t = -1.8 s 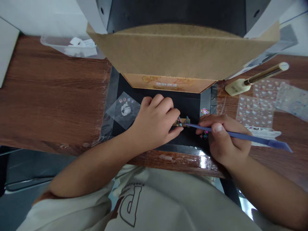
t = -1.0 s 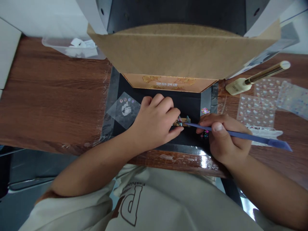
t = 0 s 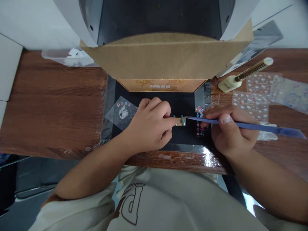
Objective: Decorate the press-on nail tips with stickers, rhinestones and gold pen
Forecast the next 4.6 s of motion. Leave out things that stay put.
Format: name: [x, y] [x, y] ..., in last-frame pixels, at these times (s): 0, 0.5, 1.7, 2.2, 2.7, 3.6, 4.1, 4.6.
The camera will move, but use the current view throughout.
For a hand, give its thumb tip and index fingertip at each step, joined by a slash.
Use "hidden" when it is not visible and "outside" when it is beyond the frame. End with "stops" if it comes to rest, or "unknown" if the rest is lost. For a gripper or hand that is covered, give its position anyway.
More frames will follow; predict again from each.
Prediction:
purple tweezers: [239, 129] [255, 126] hidden hidden [268, 140] [307, 181] [275, 181] [272, 171]
small clear sticker sheet with white figure: [122, 112] [122, 112] hidden [125, 113] [125, 111] [153, 130] [191, 134] [193, 138]
left hand: [168, 125]/[173, 124] [170, 119]/[172, 122] [142, 101]/[154, 97] [127, 121]/[108, 104] [130, 119]/[111, 100] [140, 130]/[136, 128] [182, 129]/[174, 128] [145, 122]/[149, 122]

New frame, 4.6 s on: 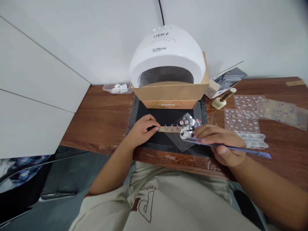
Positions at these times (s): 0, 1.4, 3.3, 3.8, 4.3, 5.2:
purple tweezers: [226, 147] [230, 133] [237, 150] [236, 147] [236, 143] [237, 151]
small clear sticker sheet with white figure: [186, 132] [190, 128] [192, 133] stops
left hand: [157, 126]/[160, 127] [149, 119]/[156, 115] [189, 135]/[192, 135] stops
right hand: [218, 151]/[201, 144] [224, 131]/[210, 130] [229, 156]/[213, 147] unknown

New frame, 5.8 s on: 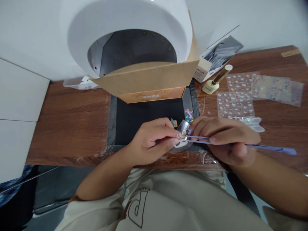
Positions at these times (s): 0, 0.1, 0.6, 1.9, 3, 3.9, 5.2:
purple tweezers: [240, 145] [239, 143] [241, 147] [244, 158] [238, 141] [253, 140] [215, 115]
small clear sticker sheet with white figure: [182, 138] [183, 139] [183, 138] [182, 137] [182, 139] [175, 132] [127, 118]
tiny round nail sticker: hidden hidden hidden hidden [185, 133] [187, 134] [175, 124]
left hand: [179, 142]/[182, 144] [179, 142]/[184, 143] [179, 141]/[183, 143] [179, 140]/[185, 140] [180, 140]/[184, 140] [171, 130]/[173, 123] [175, 131]/[170, 120]
right hand: [240, 153]/[212, 152] [243, 151]/[214, 150] [240, 154]/[213, 154] [236, 164]/[212, 154] [235, 142]/[213, 142] [244, 137]/[225, 145] [193, 113]/[191, 123]

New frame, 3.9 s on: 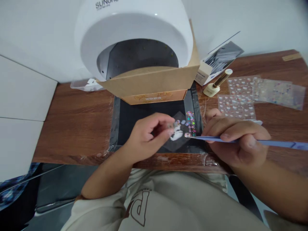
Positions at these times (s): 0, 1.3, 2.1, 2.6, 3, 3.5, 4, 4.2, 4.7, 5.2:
purple tweezers: [250, 142] [215, 117] [213, 116] [213, 116] [213, 116] [213, 116] [213, 116] [213, 116] [215, 115] [222, 113]
small clear sticker sheet with white figure: [176, 133] [129, 119] stops
tiny round nail sticker: [188, 135] [176, 125] [175, 126] [175, 126] [175, 126] [176, 127] [176, 127] hidden hidden hidden
right hand: [242, 139]/[224, 146] [194, 115]/[192, 125] [193, 114]/[191, 123] [193, 114]/[191, 123] [192, 114]/[190, 122] [193, 114]/[191, 123] [193, 114]/[191, 123] [193, 113]/[191, 123] [193, 114]/[192, 123] [205, 110]/[201, 118]

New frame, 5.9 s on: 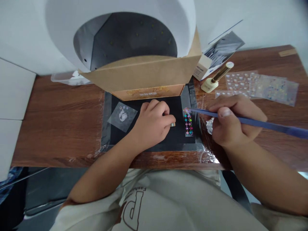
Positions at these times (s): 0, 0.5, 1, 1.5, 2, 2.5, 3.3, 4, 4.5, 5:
purple tweezers: hidden hidden hidden [246, 124] [253, 127] [243, 185] [274, 141] [257, 140] stops
left hand: [168, 121]/[171, 125] [167, 118]/[172, 122] [165, 120]/[173, 121] [165, 120]/[167, 124] [169, 122]/[169, 124] [143, 129]/[127, 139] [116, 126]/[110, 124] [117, 126]/[112, 127] [116, 125]/[113, 122] [116, 125]/[112, 122]

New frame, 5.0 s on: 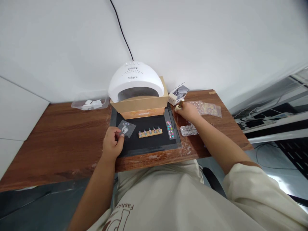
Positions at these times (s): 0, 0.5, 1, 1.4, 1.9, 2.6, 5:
cream gel polish bottle with gold cap: [180, 106] [173, 128] [148, 156] [140, 148] [146, 121] [141, 125] [137, 130]
left hand: [122, 136]/[120, 133] [124, 138]/[124, 138] [148, 166]/[147, 158] [144, 155]/[142, 150] [149, 130]/[145, 128] [147, 133]/[146, 126] [142, 138]/[143, 131]
right hand: [176, 110]/[179, 110] [168, 133]/[170, 130] [145, 164]/[145, 158] [135, 157]/[141, 152] [148, 123]/[148, 120] [139, 122]/[144, 124] [139, 102]/[156, 113]

